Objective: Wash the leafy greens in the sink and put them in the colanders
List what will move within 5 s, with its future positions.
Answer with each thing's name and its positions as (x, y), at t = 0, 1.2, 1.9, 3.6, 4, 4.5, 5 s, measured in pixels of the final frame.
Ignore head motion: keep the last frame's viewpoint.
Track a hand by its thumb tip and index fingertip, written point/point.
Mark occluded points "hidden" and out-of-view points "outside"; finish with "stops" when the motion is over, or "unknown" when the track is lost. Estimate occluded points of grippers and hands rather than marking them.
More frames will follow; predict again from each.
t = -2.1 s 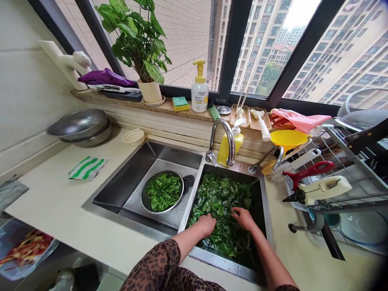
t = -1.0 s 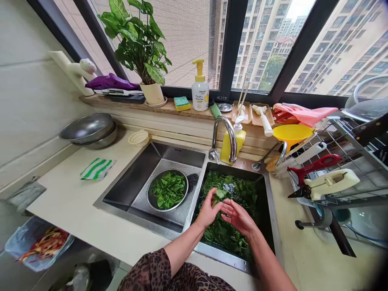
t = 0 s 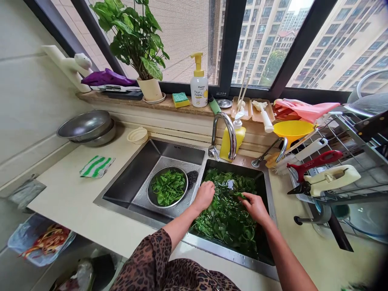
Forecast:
left hand: (215, 191)/(218, 194) (222, 217)/(222, 213) (216, 194)/(217, 200) (221, 211)/(217, 208) (220, 199)/(215, 190) (223, 205)/(217, 189) (225, 198)/(220, 190)
right hand: (237, 199)/(236, 203) (236, 205)/(235, 204) (241, 198)/(244, 200) (228, 217)/(226, 216) (235, 201)/(236, 205) (238, 199)/(236, 200) (230, 207)/(228, 203)

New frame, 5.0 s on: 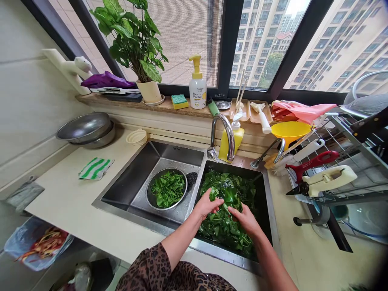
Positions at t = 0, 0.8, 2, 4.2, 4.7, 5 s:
large steel colander: (84, 128) (84, 128) (84, 128) (52, 118) (94, 209) (100, 226)
handful of leafy greens: (223, 200) (226, 201) (225, 201) hidden hidden (109, 216)
left hand: (224, 200)/(219, 192) (223, 204)/(218, 192) (219, 202)/(219, 201) (52, 143)/(51, 140) (58, 237)/(65, 224) (66, 254)/(74, 239)

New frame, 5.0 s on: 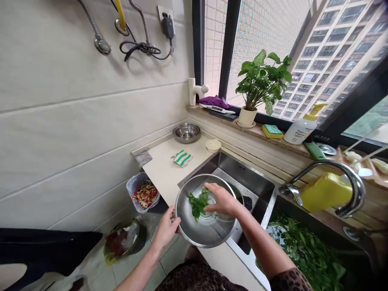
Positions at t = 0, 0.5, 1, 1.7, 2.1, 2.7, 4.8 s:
large steel colander: (206, 210) (191, 197) (177, 183) stops
handful of leafy greens: (198, 203) (176, 186) stops
small bunch of leafy stems: hidden hidden (224, 199) (232, 194) (186, 179) (170, 184) (170, 184)
left hand: (182, 217)/(182, 208) (172, 208)/(170, 203) (163, 196)/(159, 195) (235, 206)/(228, 179) (185, 177)/(193, 171) (194, 183)/(195, 178) (287, 284)/(288, 284)
right hand: (206, 210)/(204, 186) (228, 176)/(225, 173) (222, 203)/(221, 194) (236, 189)/(237, 187) (230, 189)/(229, 185) (234, 196)/(231, 193) (325, 286)/(319, 285)

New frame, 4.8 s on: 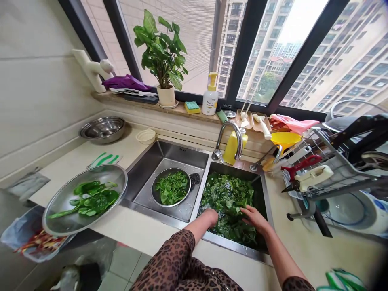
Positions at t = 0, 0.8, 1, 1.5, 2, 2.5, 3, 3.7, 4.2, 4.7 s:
broad-leaved green sprig: hidden (224, 201) (225, 201) (222, 213) (231, 200) (225, 197) (229, 197) (227, 201) (226, 200) (226, 211)
left hand: (221, 224)/(221, 223) (222, 200)/(221, 195) (222, 204)/(219, 194) (216, 224)/(221, 219) (222, 196)/(221, 202) (223, 191)/(223, 197) (221, 203)/(219, 200) (222, 206)/(221, 203) (216, 198)/(217, 195) (219, 203)/(219, 201)
right hand: (240, 210)/(238, 212) (229, 205)/(229, 195) (232, 200)/(231, 201) (227, 213)/(225, 204) (240, 199)/(235, 199) (235, 199)/(233, 189) (238, 198)/(236, 196) (228, 204)/(225, 192) (233, 203)/(231, 204) (227, 213)/(227, 215)

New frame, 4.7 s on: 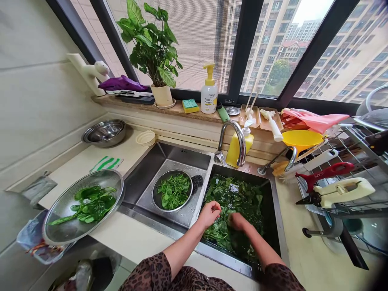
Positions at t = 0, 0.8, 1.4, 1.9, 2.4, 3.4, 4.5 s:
broad-leaved green sprig: (229, 220) (231, 213) (207, 193) (173, 185) (173, 191) stops
long-stemmed leafy greens: hidden hidden hidden hidden hidden (222, 212) (231, 207)
left hand: (220, 212)/(220, 210) (237, 235)/(236, 205) (209, 197)/(206, 193) (174, 186)/(170, 177) (220, 204)/(221, 200) (219, 202)/(221, 205) (224, 213)/(229, 210)
right hand: (230, 222)/(230, 224) (239, 214)/(239, 219) (241, 216)/(236, 208) (223, 230)/(217, 216) (225, 227)/(223, 226) (229, 213)/(226, 211) (245, 205)/(245, 203)

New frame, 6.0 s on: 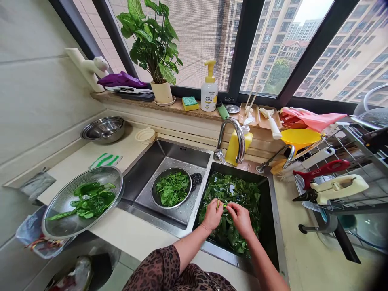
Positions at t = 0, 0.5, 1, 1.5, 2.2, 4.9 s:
long-stemmed leafy greens: (224, 207) (227, 206) (230, 205) (223, 221) (229, 197) (180, 178)
left hand: (222, 205)/(224, 209) (221, 193)/(222, 197) (225, 207)/(228, 204) (218, 225)/(220, 225) (223, 207)/(223, 199) (189, 187)/(191, 187)
right hand: (226, 206)/(225, 209) (241, 205)/(240, 209) (235, 200)/(234, 201) (228, 218)/(227, 219) (245, 195)/(243, 192) (238, 216)/(234, 213)

